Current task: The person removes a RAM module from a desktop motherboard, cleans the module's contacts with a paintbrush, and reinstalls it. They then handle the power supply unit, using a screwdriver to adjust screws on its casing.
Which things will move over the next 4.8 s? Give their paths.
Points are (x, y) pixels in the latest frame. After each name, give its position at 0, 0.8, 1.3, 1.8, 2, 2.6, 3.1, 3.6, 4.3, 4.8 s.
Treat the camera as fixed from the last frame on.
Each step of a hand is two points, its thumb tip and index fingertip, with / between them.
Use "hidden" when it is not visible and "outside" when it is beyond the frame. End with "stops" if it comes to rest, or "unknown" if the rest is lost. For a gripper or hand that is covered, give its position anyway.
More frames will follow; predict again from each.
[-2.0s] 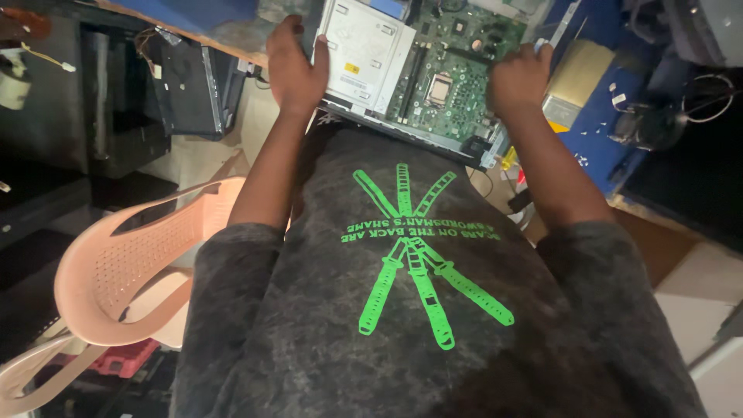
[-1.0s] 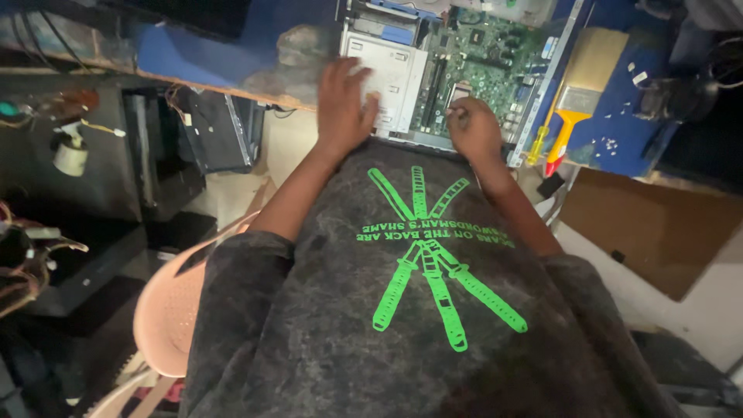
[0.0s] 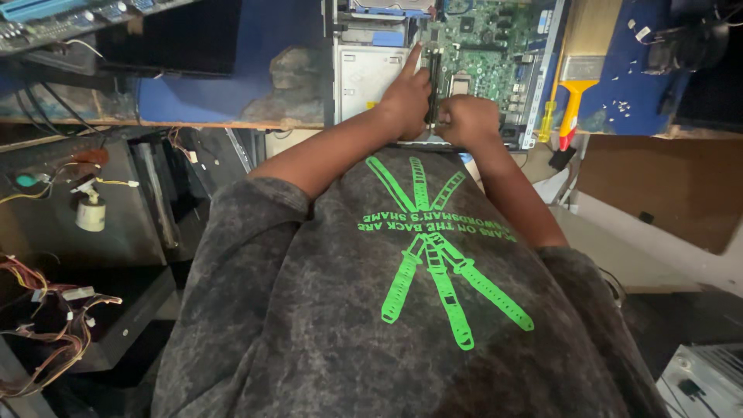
right hand: (437, 131)/(445, 121) (446, 74)/(446, 45) (446, 62)/(454, 61) (438, 125)/(450, 115) (438, 126)/(451, 114) (441, 116)/(446, 110) (435, 116)/(450, 100) (452, 124)/(461, 118) (439, 124)/(450, 116) (437, 127)/(453, 119)

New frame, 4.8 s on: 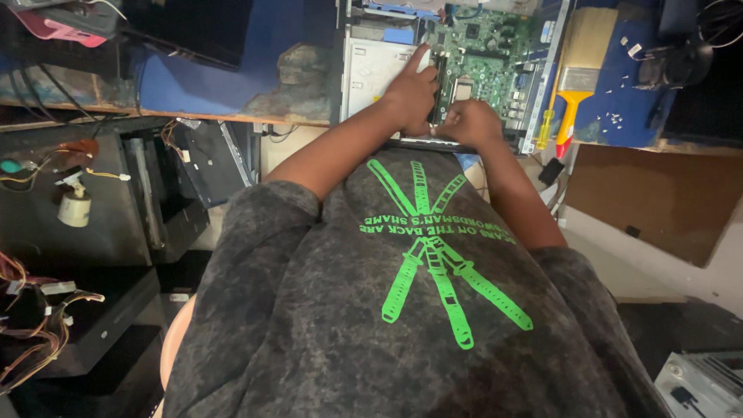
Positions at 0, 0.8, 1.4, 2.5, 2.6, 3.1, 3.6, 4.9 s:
left hand: (426, 131)/(413, 104) (428, 132)/(413, 104) (427, 133)/(414, 103) (426, 133)/(415, 105) (426, 131)/(414, 106) (426, 131)/(414, 105) (426, 131)/(417, 104) (367, 120)/(348, 87)
right hand: (435, 134)/(451, 126) (433, 134)/(452, 126) (433, 138)/(455, 130) (443, 50)/(466, 45) (443, 48)/(465, 44) (449, 43)/(460, 50) (441, 61)/(460, 72) (459, 57)/(485, 50)

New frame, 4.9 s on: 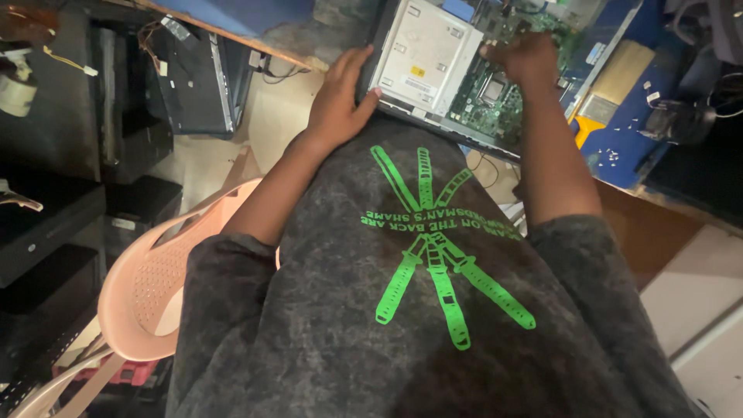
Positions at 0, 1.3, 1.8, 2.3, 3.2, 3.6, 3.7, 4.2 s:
left hand: (376, 91)/(366, 47) (374, 89)/(370, 52) (368, 86)/(364, 52) (363, 91)/(351, 47) (369, 94)/(350, 48) (365, 92)/(345, 50) (373, 92)/(351, 49) (432, 129)/(446, 103)
right hand: (483, 53)/(509, 53) (498, 52)/(507, 45) (484, 53)/(499, 56) (459, 95)/(473, 99) (449, 106)/(462, 103) (469, 113)/(476, 113) (487, 127)/(494, 114) (556, 152)/(567, 149)

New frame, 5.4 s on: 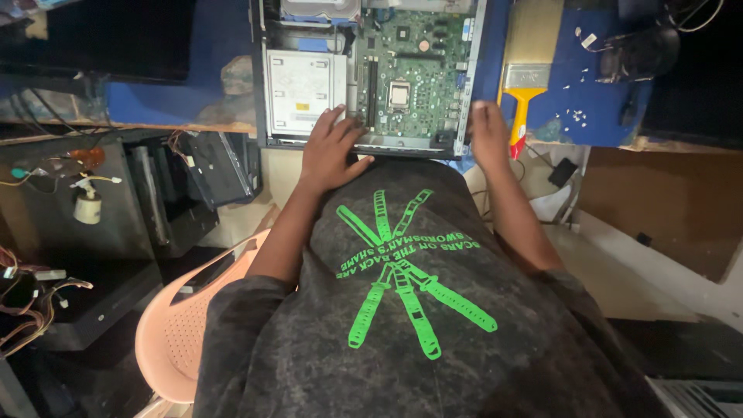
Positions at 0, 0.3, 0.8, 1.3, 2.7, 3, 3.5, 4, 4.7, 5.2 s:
open desktop computer case: (371, 64) (370, 64) (376, 55) (378, 47) outside stops
gray power supply unit with cables: hidden hidden hidden hidden outside outside outside (667, 41) (447, 126) (379, 131)
left hand: (371, 159)/(363, 129) (366, 161)/(361, 133) (349, 157)/(350, 143) (331, 135)/(335, 130) (334, 109)/(314, 84) (346, 113)/(327, 91) (357, 106)/(348, 83) (431, 119)/(434, 88) (410, 179)/(388, 112) (366, 209)/(321, 148)
right hand: (476, 105)/(475, 107) (456, 111)/(470, 103) (460, 111)/(474, 114) (451, 98)/(464, 112) outside outside outside (613, 72)/(737, 5) (519, 152)/(486, 87) (399, 151)/(397, 100)

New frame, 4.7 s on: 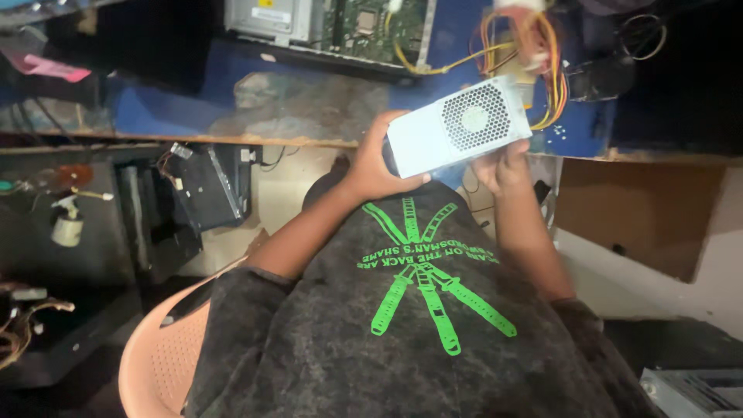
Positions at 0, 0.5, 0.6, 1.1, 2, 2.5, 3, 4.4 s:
gray power supply unit with cables: (457, 128) (401, 129) (405, 131) (390, 183) (409, 150) (418, 131) (411, 122) (450, 116)
yellow-handled screwdriver: (492, 105) (492, 105) (492, 105) (492, 105) (492, 105) (492, 105) (484, 117) (497, 132)
left hand: (424, 176)/(405, 116) (387, 203)/(347, 145) (372, 215)/(340, 161) (314, 148)/(328, 118) (366, 137)/(366, 121) (384, 123)/(380, 109) (364, 135)/(365, 101) (452, 151)/(457, 153)
right hand: (524, 147)/(487, 97) (420, 146)/(412, 105) (424, 146)/(395, 106) (400, 186)/(364, 145) (460, 130)/(423, 138) (456, 122)/(438, 127) (489, 148)/(504, 132) (544, 159)/(565, 127)

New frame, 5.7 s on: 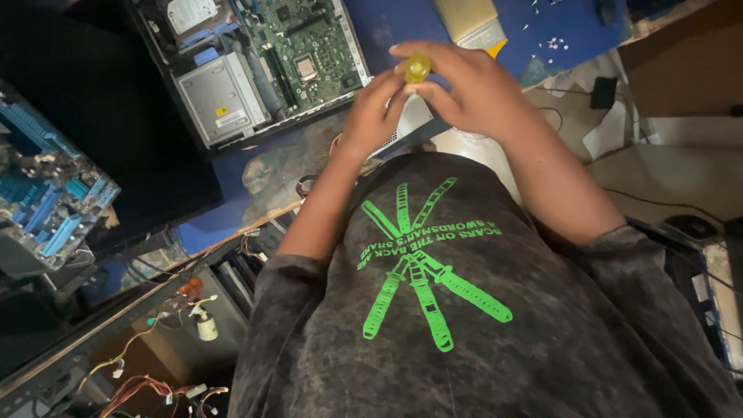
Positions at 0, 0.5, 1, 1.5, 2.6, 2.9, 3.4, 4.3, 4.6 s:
yellow-handled screwdriver: (416, 72) (387, 83) (382, 86) hidden (388, 95) (390, 93) (385, 92) (395, 87) (380, 92)
left hand: (407, 91)/(409, 73) (385, 105)/(386, 87) (382, 104)/(379, 87) (389, 115)/(383, 98) (385, 112)/(382, 98) (386, 112)/(382, 98) (386, 108)/(375, 92) (395, 151)/(372, 108) (399, 134)/(373, 95)
right hand: (409, 89)/(398, 48) (385, 101)/(366, 63) (381, 109)/(358, 67) (358, 128)/(365, 128) (365, 96)/(385, 112) (366, 97)/(385, 112) (361, 95)/(366, 103) (365, 106)/(392, 109) (364, 76)/(381, 88)

